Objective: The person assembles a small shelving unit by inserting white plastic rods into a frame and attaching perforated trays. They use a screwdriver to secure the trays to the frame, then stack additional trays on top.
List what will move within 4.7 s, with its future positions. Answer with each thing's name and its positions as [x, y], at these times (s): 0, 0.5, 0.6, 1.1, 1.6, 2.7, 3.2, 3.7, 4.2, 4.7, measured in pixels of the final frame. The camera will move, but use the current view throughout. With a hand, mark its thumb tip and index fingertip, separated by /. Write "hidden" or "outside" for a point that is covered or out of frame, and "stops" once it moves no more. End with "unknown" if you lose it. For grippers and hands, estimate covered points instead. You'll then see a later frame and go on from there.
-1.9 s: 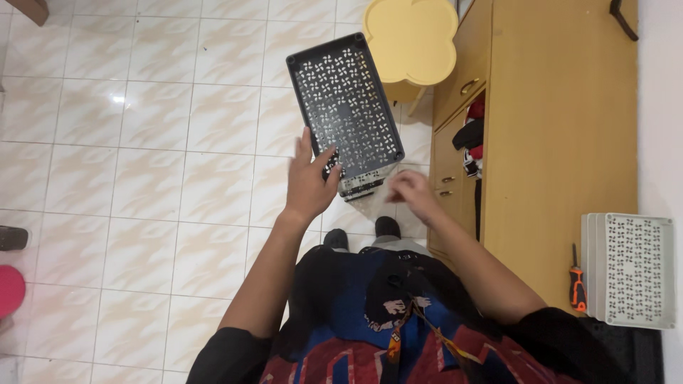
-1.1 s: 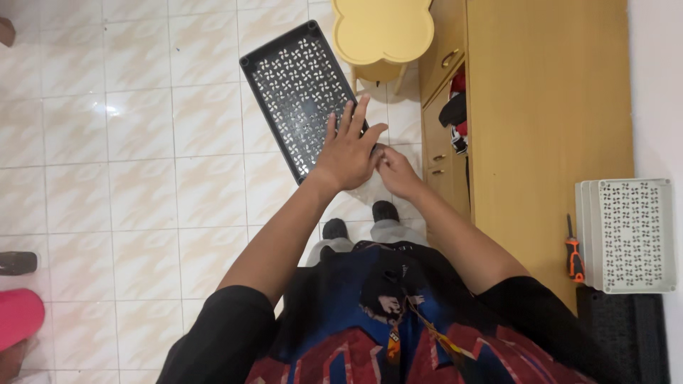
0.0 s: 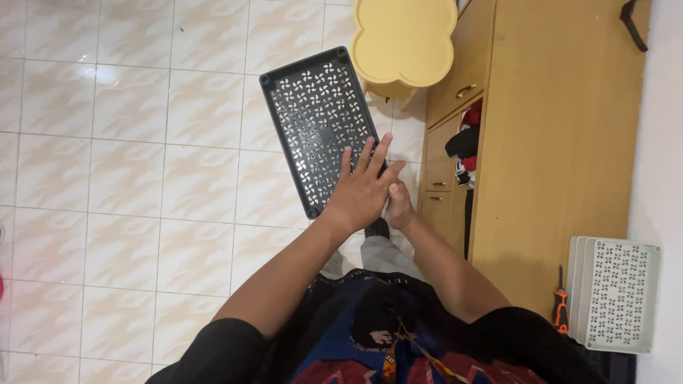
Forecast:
black and white tiered tray rack: [326, 134] [325, 127] [325, 129] [311, 130] [309, 117] [298, 139] [354, 122] [353, 121] [293, 139] [349, 128]
orange and black screwdriver: [561, 303] [561, 303] [561, 303] [561, 303] [561, 303] [561, 303] [561, 303] [543, 299] [541, 295] [525, 269]
left hand: [388, 188]/[400, 162] [389, 189]/[402, 155] [390, 205]/[403, 154] [359, 202]/[339, 153] [349, 178]/[329, 137] [233, 137]/[241, 146] [301, 157]/[302, 154] [291, 132]/[301, 138] [209, 128]/[229, 134] [289, 144]/[298, 152]
right hand: [392, 183]/[366, 166] [395, 179]/[375, 160] [395, 182]/[383, 154] [349, 146]/[363, 111] [344, 144]/[362, 107] [471, 237]/[471, 231] [533, 298]/[556, 301] [531, 296]/[544, 305] [526, 295]/[542, 301] [516, 273]/[532, 275]

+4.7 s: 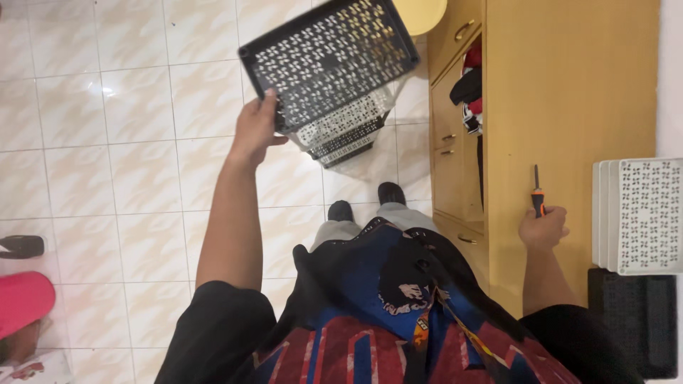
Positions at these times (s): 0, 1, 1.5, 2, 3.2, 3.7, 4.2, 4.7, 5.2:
black and white tiered tray rack: [330, 68] [331, 81] [324, 81] [343, 104] [352, 99] [351, 105] [355, 105] stops
orange and black screwdriver: [538, 199] [535, 188] [529, 172] [494, 141] [323, 117] [296, 124] stops
left hand: [270, 91]/[282, 103] [272, 107]/[285, 125] [265, 107]/[274, 106] [279, 119]/[289, 117] [284, 116]/[297, 118] [284, 119]/[296, 121] [286, 117]/[292, 109] [294, 116]/[270, 99] [331, 105]/[304, 67]
right hand: [531, 209]/[548, 209] [530, 195]/[548, 195] [525, 184]/[539, 180] [495, 139]/[491, 147] [423, 79]/[415, 91] [424, 84]/[417, 91] [430, 79]/[425, 65] [423, 76]/[434, 53] [391, 79]/[409, 35]

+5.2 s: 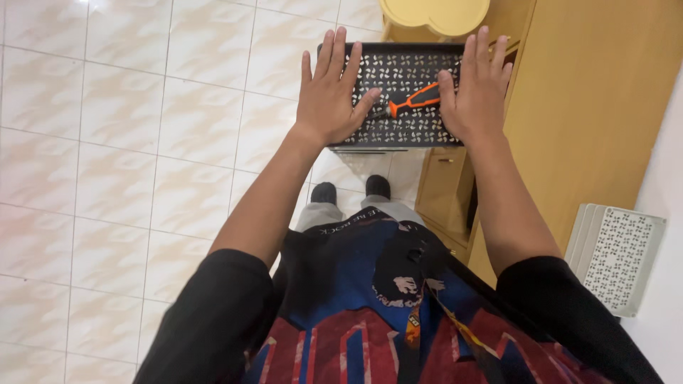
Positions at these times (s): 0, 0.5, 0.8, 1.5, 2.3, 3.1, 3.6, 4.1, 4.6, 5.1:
black and white tiered tray rack: [401, 95] [398, 101] [393, 91] [382, 78] [392, 76] [403, 90] [401, 87] [402, 88] [401, 93] [405, 85]
orange and black screwdriver: [407, 105] [377, 131] [298, 155] outside outside [149, 196] [142, 184] [218, 135] [227, 139] [257, 153]
left hand: [376, 91]/[356, 42] [304, 117]/[318, 98] [322, 137]/[320, 109] [329, 137]/[324, 107] [329, 138]/[324, 105] [328, 131]/[334, 116] [328, 133]/[325, 104] [328, 134]/[325, 103] [329, 141]/[330, 112] [332, 139]/[328, 107]
right hand: [440, 79]/[470, 39] [422, 133]/[433, 109] [415, 134]/[417, 109] [361, 142]/[356, 125] [322, 140]/[335, 104] [292, 132]/[304, 138] [306, 109]/[302, 98] [314, 105]/[321, 75] [303, 98]/[304, 74] [325, 141]/[348, 112]

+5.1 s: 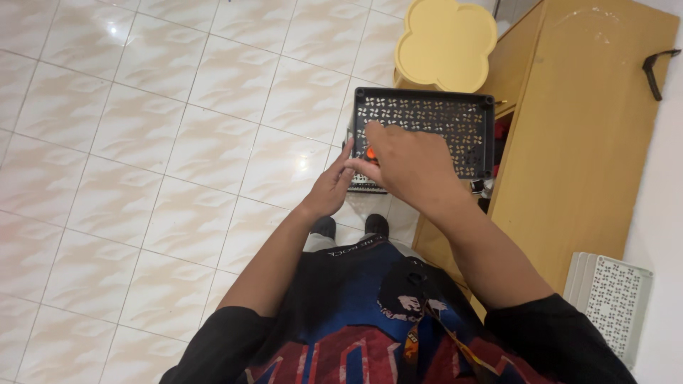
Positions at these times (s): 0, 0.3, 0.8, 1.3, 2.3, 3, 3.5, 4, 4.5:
black and white tiered tray rack: [422, 128] [418, 135] [416, 135] [414, 132] [416, 130] [419, 134] [419, 137] [413, 133] [379, 129]
orange and black screwdriver: [370, 155] [364, 162] [353, 176] [355, 165] [359, 146] [363, 142] [366, 166] [438, 158] [499, 181]
left hand: [351, 171]/[350, 142] [350, 169]/[351, 142] [346, 169]/[347, 142] [345, 167]/[344, 140] [345, 168]/[344, 143] [347, 170]/[346, 143] [349, 171]/[348, 144] [350, 169]/[339, 137] [324, 86]/[326, 63]
right hand: [354, 169]/[377, 146] [354, 180]/[342, 152] [345, 176]/[356, 156] [346, 177]/[346, 153] [346, 153]/[361, 130] [350, 156]/[360, 124] [345, 175]/[349, 162] [416, 155]/[419, 153] [479, 173]/[485, 170]

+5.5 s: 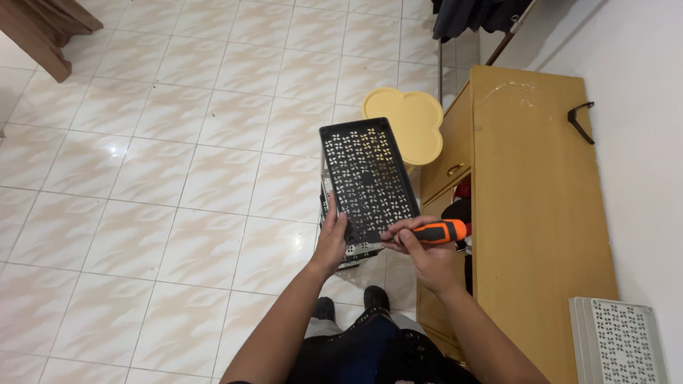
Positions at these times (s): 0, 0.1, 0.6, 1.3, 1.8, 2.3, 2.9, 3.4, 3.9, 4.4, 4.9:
black and white tiered tray rack: [367, 181] [369, 184] [363, 191] [369, 189] [360, 189] [351, 187] [349, 184] [343, 178] [343, 176] [345, 174] [352, 178]
orange and black screwdriver: [423, 234] [413, 232] [375, 243] [349, 225] [347, 225] [331, 237] hidden hidden [318, 217] [323, 211] [322, 217]
left hand: [342, 214]/[333, 193] [344, 220]/[335, 196] [333, 225]/[325, 199] [337, 225]/[332, 197] [336, 248]/[339, 232] [330, 248]/[335, 238] [331, 244]/[328, 230] [324, 237]/[323, 223] [332, 236]/[326, 222] [337, 236]/[318, 207] [334, 240]/[335, 234]
right hand: [404, 233]/[407, 226] [393, 230]/[398, 223] [352, 251]/[358, 241] [331, 241]/[341, 236] [323, 237]/[338, 233] [323, 259]/[315, 241] [306, 250]/[316, 233] [309, 242]/[319, 222] [317, 228]/[320, 206] [322, 225]/[322, 205] [316, 230]/[313, 212]

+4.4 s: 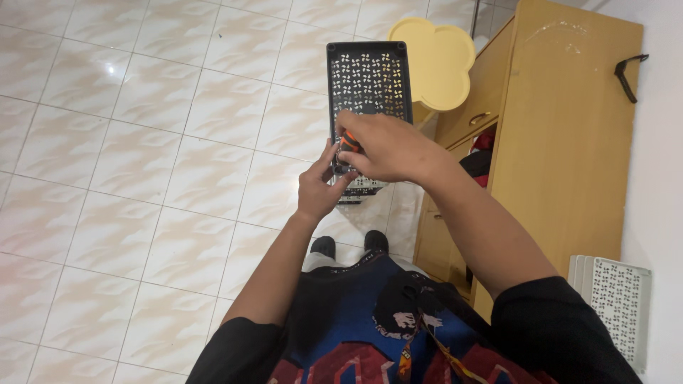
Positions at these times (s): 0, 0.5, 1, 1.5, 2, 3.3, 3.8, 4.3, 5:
black and white tiered tray rack: [370, 107] [377, 111] [367, 113] [366, 112] [365, 110] [394, 150] [398, 144] [395, 139] [397, 127]
orange and black screwdriver: [347, 143] [345, 150] [342, 157] [331, 153] [337, 146] [451, 179] [450, 177] [430, 200] [428, 149]
left hand: [354, 175]/[337, 142] [351, 178]/[353, 172] [341, 172]/[345, 163] [340, 172]/[343, 161] [338, 172]/[345, 161] [328, 152]/[326, 131] [360, 194]/[357, 180] [330, 133]/[335, 118] [357, 163]/[331, 130]
right hand: [344, 159]/[345, 136] [337, 164]/[335, 144] [332, 167]/[351, 147] [328, 165]/[331, 135] [325, 161]/[344, 140] [433, 165]/[438, 173] [436, 163]/[444, 170] [421, 183]/[417, 199] [429, 147]/[423, 139]

